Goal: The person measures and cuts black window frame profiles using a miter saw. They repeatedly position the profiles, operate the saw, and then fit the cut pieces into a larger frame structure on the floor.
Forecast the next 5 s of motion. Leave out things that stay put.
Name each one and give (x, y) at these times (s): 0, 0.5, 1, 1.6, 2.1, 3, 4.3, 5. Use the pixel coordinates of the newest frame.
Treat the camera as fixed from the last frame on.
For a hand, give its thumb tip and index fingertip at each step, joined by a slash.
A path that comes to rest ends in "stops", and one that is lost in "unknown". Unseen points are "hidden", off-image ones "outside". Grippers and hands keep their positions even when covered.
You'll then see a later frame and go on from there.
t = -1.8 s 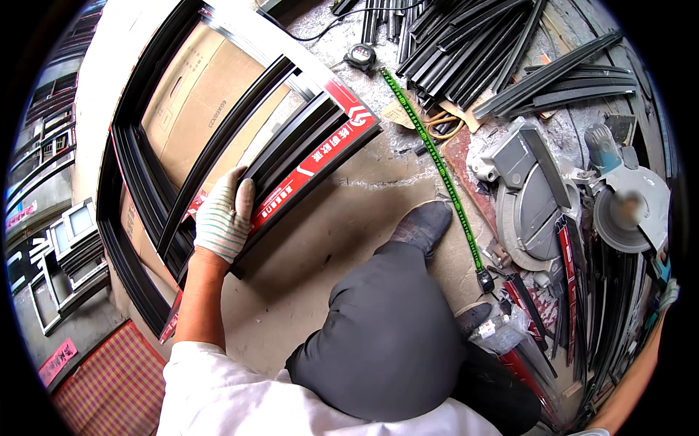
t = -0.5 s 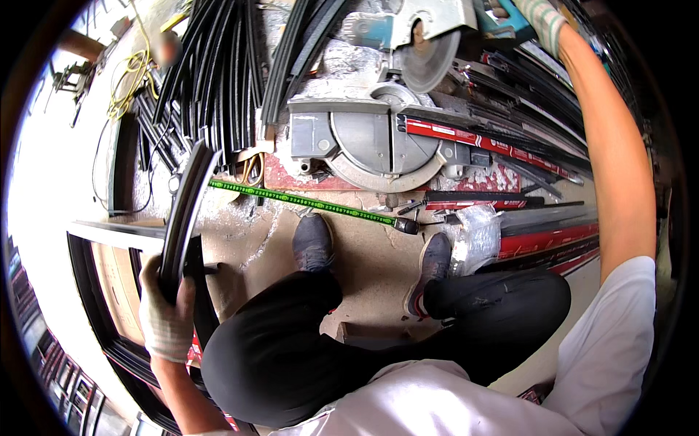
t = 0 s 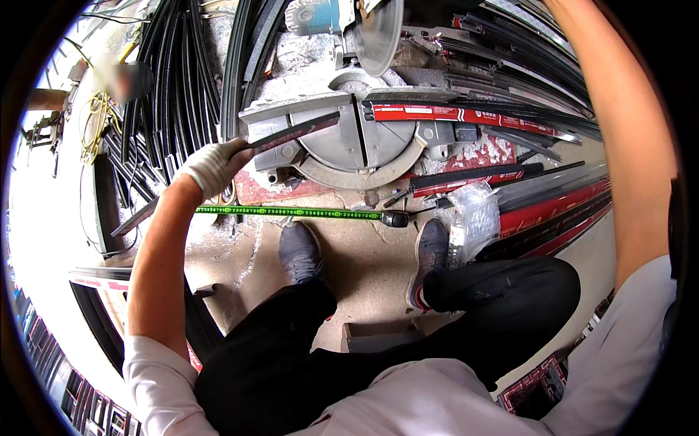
black profile with red film: (235, 156) (242, 127) (248, 126) (253, 127) stops
miter saw head with blue handle: (377, 22) (385, 35) (387, 36) (392, 36) (410, 40) (413, 108) stops
left hand: (253, 154)/(249, 152) (273, 129)/(247, 130) (264, 125)/(251, 121) (273, 124)/(258, 122) (282, 122)/(256, 127) (285, 122)/(252, 130) stops
right hand: outside outside outside outside outside (477, 120)/(510, 80) stops

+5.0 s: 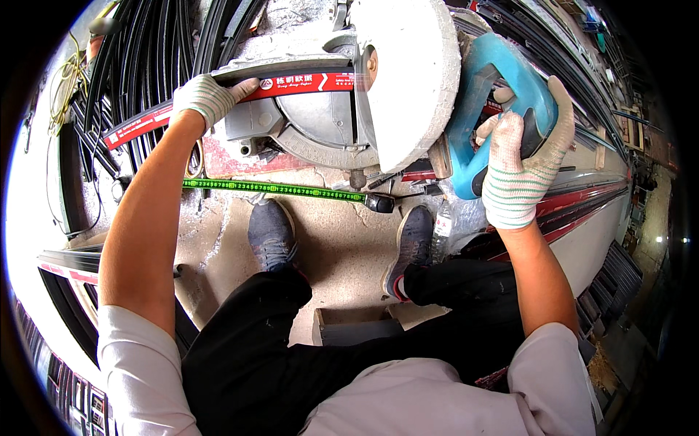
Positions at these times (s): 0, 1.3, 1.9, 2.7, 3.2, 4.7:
black profile with red film: (224, 90) (227, 89) (228, 90) (229, 89) (228, 89) (195, 195)
miter saw head with blue handle: (423, 83) (430, 75) (427, 80) (423, 83) (418, 87) outside
left hand: (259, 85)/(220, 95) (262, 85)/(224, 92) (264, 85)/(223, 94) (262, 83)/(222, 95) (264, 84)/(222, 95) (179, 201)/(165, 169)
right hand: (504, 112)/(549, 81) (516, 87)/(554, 55) (508, 95)/(552, 63) (505, 109)/(548, 74) (495, 124)/(542, 91) outside

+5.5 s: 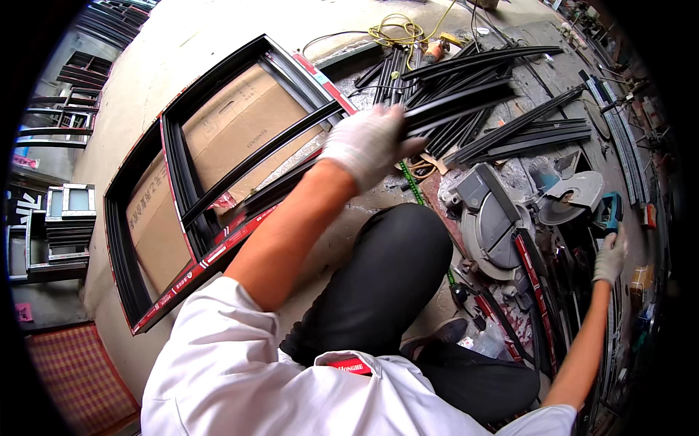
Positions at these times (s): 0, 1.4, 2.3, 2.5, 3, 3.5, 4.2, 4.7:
black profile with red film: (377, 133) (299, 181) (285, 187) (286, 185) (296, 183) (294, 174) (300, 172) (303, 173)
miter saw head with blue handle: (576, 198) (596, 199) stops
left hand: (427, 138)/(403, 115) (309, 173)/(306, 161) (312, 168)/(308, 162) (312, 168)/(308, 161) (308, 174)/(303, 166) (306, 169)/(298, 171) (308, 176)/(299, 179) (277, 200)/(267, 200)
right hand: (627, 235)/(634, 226) (419, 178)/(417, 172) (425, 192)/(423, 187) (427, 197)/(425, 191) (416, 204)/(415, 197) (404, 197)/(406, 187) (349, 156)/(350, 134) (319, 164)/(328, 153)

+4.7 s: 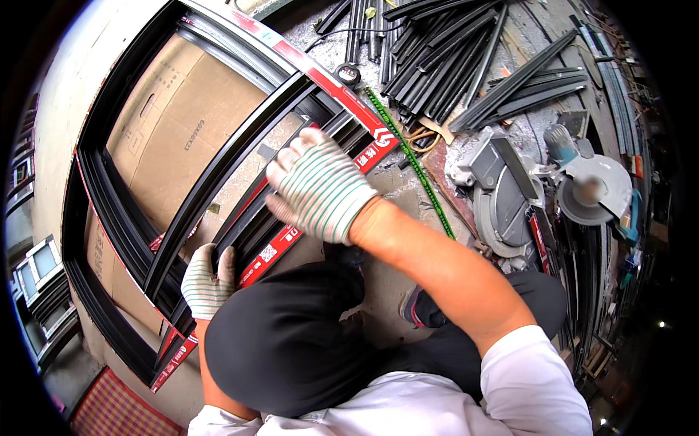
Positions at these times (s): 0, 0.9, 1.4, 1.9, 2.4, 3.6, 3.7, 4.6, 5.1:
black profile with red film: (251, 207) (254, 193) (255, 195) (254, 195) (252, 198) (247, 209) stops
left hand: (228, 249)/(214, 248) (217, 262)/(210, 263) (219, 264)/(213, 264) (216, 264)/(209, 262) (219, 263)/(212, 260) (230, 251)/(215, 258) (225, 248)/(211, 256) (224, 238)/(208, 244) (229, 242)/(212, 250)
right hand: (274, 199)/(284, 175) (249, 210)/(259, 188) (249, 210)/(260, 189) (250, 210)/(261, 191) (251, 211)/(264, 189) (257, 201)/(277, 183) (252, 198)/(273, 178) (251, 188)/(268, 164) (259, 192)/(275, 170)

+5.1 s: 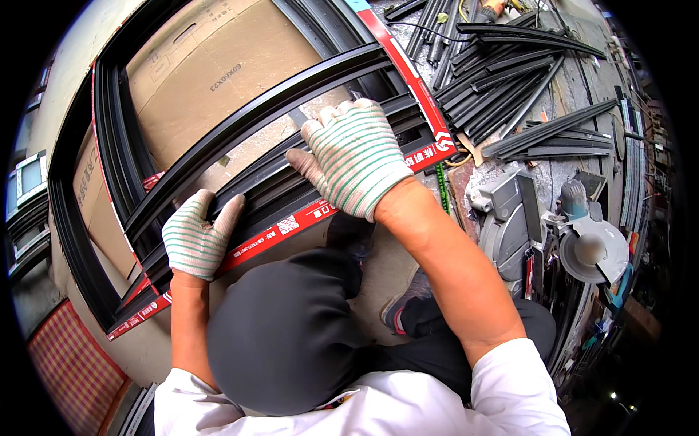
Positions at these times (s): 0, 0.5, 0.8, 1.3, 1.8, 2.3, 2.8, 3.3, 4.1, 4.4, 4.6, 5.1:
black profile with red film: (268, 169) (277, 173) (253, 190) (251, 207) (244, 200) (236, 188) (232, 178) (234, 178) (236, 187) (238, 190) (249, 184) (284, 153)
left hand: (239, 200)/(215, 204) (248, 216)/(226, 219) (256, 213)/(228, 221) (270, 211)/(235, 220) (267, 199)/(234, 209) (257, 184)/(224, 195) (254, 174)/(221, 185) (255, 175)/(222, 188) (259, 182)/(227, 185) (256, 186)/(225, 191) (245, 188)/(226, 193) (224, 194)/(210, 196)
right hand: (294, 154)/(317, 137) (303, 174)/(323, 156) (315, 168)/(330, 149) (324, 160)/(335, 141) (321, 147)/(333, 131) (314, 131)/(328, 117) (307, 123)/(324, 108) (309, 124)/(324, 108) (312, 125)/(325, 109) (310, 131)/(326, 118) (299, 139)/(320, 128) (281, 145)/(307, 130)

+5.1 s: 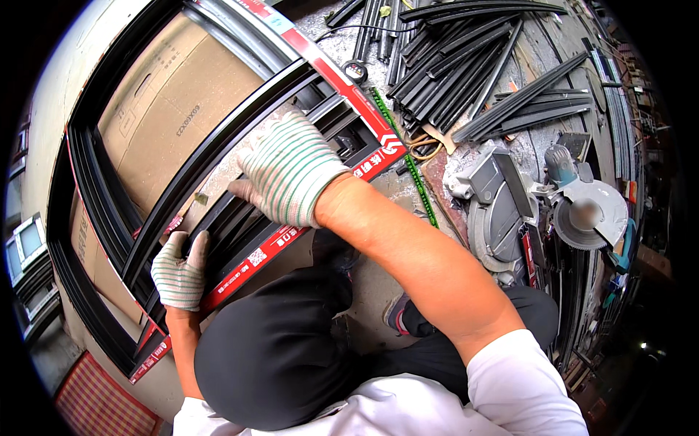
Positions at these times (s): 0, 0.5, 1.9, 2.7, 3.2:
black profile with red film: (246, 187) (230, 189) (218, 221) (227, 200) (227, 199)
black crossbar profile: (202, 159) (202, 159) (200, 180) (207, 165) (188, 121)
left hand: (203, 235)/(192, 238) (193, 232)/(191, 238) (185, 193)/(174, 191) (175, 197)/(168, 194) (159, 197)/(147, 180)
right hand: (236, 185)/(259, 162) (232, 182)/(252, 173) (247, 171)/(270, 154) (234, 180)/(259, 163) (234, 180)/(255, 163)

